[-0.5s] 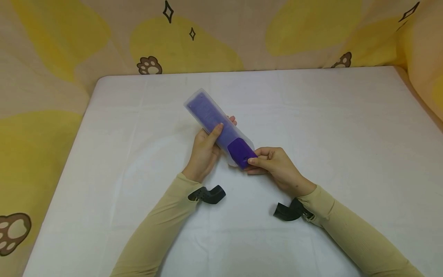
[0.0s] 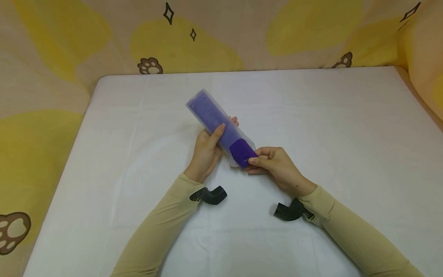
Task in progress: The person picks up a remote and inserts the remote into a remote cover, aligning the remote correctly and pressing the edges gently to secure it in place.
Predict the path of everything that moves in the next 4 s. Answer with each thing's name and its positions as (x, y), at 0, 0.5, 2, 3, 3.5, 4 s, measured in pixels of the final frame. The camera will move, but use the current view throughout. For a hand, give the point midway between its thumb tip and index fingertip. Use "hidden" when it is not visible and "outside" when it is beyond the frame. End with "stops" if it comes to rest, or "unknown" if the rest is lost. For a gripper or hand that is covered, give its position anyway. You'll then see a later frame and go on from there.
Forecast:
purple remote control: (223, 131) (223, 131) (229, 135) (230, 139) (228, 138) (226, 138)
translucent silicone remote cover: (221, 129) (221, 129) (227, 133) (228, 139) stops
left hand: (225, 122) (226, 123) (228, 126) (230, 132) stops
right hand: (246, 161) (246, 160) (253, 151) (252, 157) (252, 159) (252, 163)

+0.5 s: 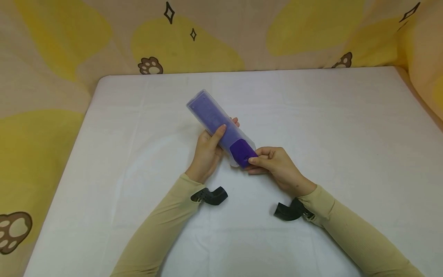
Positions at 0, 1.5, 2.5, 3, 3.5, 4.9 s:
purple remote control: (224, 131) (229, 135) (230, 139) (228, 138) (226, 138) (217, 132)
translucent silicone remote cover: (221, 129) (227, 133) (228, 139) (227, 138) (226, 138) (219, 132)
left hand: (226, 123) (228, 126) (230, 132) (233, 134) (230, 134) (224, 129)
right hand: (246, 160) (253, 150) (252, 157) (252, 159) (252, 162) (248, 157)

